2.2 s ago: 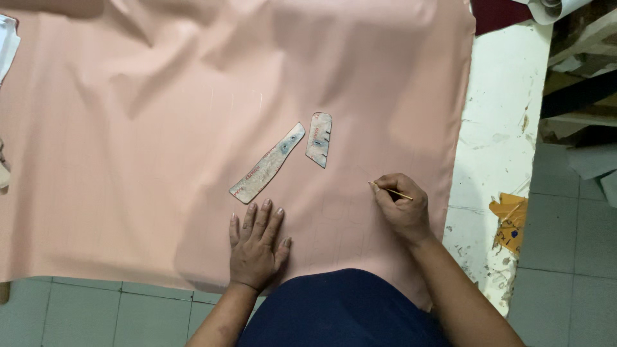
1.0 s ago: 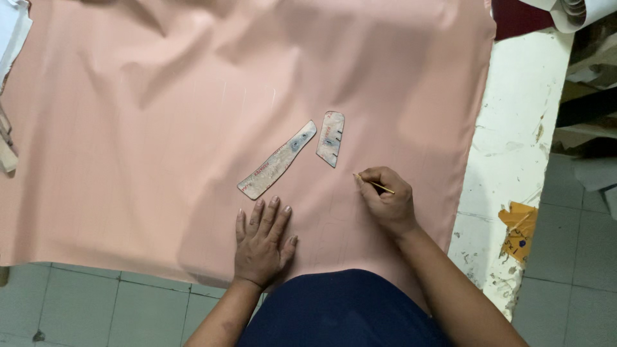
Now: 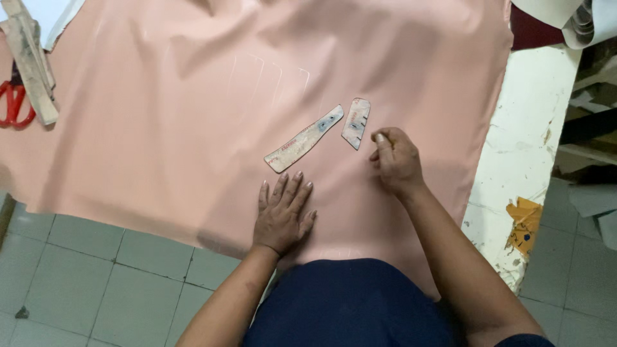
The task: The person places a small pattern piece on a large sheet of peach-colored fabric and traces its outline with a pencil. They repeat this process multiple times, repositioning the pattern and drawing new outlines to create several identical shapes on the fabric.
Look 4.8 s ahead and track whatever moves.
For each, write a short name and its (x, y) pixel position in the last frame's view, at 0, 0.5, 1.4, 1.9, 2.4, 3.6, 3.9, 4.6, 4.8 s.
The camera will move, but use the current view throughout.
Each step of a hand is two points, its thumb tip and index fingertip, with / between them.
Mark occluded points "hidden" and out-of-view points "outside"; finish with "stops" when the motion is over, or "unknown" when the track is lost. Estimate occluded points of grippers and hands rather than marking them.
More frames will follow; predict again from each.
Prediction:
small notched pattern piece: (356, 122) (356, 122) (358, 123) (369, 160) (359, 230) (450, 189) (392, 208) (351, 164) (354, 164)
long tapered pattern piece: (304, 141) (304, 141) (290, 127) stops
thin yellow pencil: hidden hidden hidden (408, 154) hidden hidden hidden (366, 196) (378, 186)
left hand: (313, 213)/(308, 183) (322, 198)/(321, 169) (292, 177)/(286, 152) (291, 181)/(286, 157) (287, 173)/(282, 148) (280, 186)/(274, 161) (280, 186)/(274, 161) (293, 178)/(287, 153) (306, 180)/(307, 156)
right hand: (379, 138)/(373, 140) (360, 232)/(364, 206) (367, 146)/(378, 129) (387, 163)/(396, 168) (368, 242)/(374, 237) (464, 205)/(466, 202) (412, 219)/(411, 213) (353, 196)/(356, 187) (366, 190)/(370, 176)

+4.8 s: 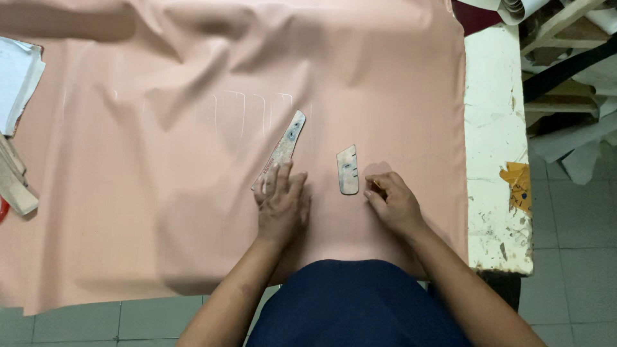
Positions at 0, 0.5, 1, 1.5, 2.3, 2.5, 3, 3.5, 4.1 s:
thin yellow pencil: (377, 185) (369, 179) (369, 177) (368, 175) (369, 181) (369, 183) hidden hidden hidden
left hand: (307, 197)/(302, 174) (333, 191)/(332, 169) (333, 182)/(326, 184) (335, 185)/(327, 192) (327, 182)/(328, 166) (309, 175)/(311, 166) (332, 186)/(331, 166) (332, 187)/(331, 166) (335, 186)/(333, 173)
right hand: (367, 191)/(366, 178) (356, 187)/(351, 177) (347, 186)/(336, 179) (350, 179)/(354, 175) (356, 191)/(355, 174) (357, 189)/(358, 171) (359, 190)/(354, 175) (354, 195)/(355, 175) (352, 190)/(352, 172)

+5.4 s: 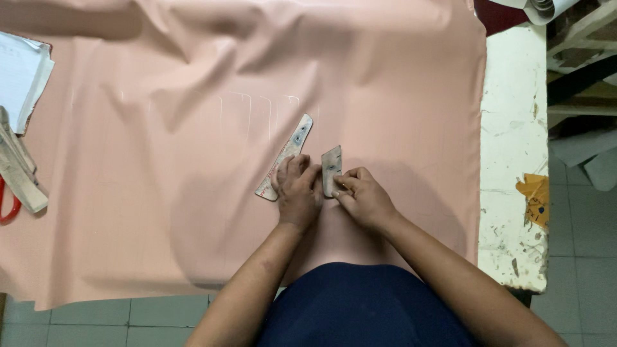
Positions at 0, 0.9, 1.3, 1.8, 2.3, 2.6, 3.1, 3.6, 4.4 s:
small notched pattern piece: (332, 172) (336, 172) (354, 173) stops
left hand: (319, 178)/(319, 168) (330, 171)/(326, 163) (342, 193)/(341, 166) (336, 193)/(336, 168) (338, 191)/(338, 170) (339, 192)/(337, 171) (338, 193)/(338, 172) (337, 193)/(337, 172) (204, 185)/(182, 172)
right hand: (336, 193)/(335, 177) (342, 197)/(339, 183) (369, 196)/(372, 181) (361, 206)/(359, 182) (362, 208)/(362, 182) (361, 210)/(360, 183) (361, 211)/(361, 183) (360, 211)/(360, 183) (388, 195)/(390, 170)

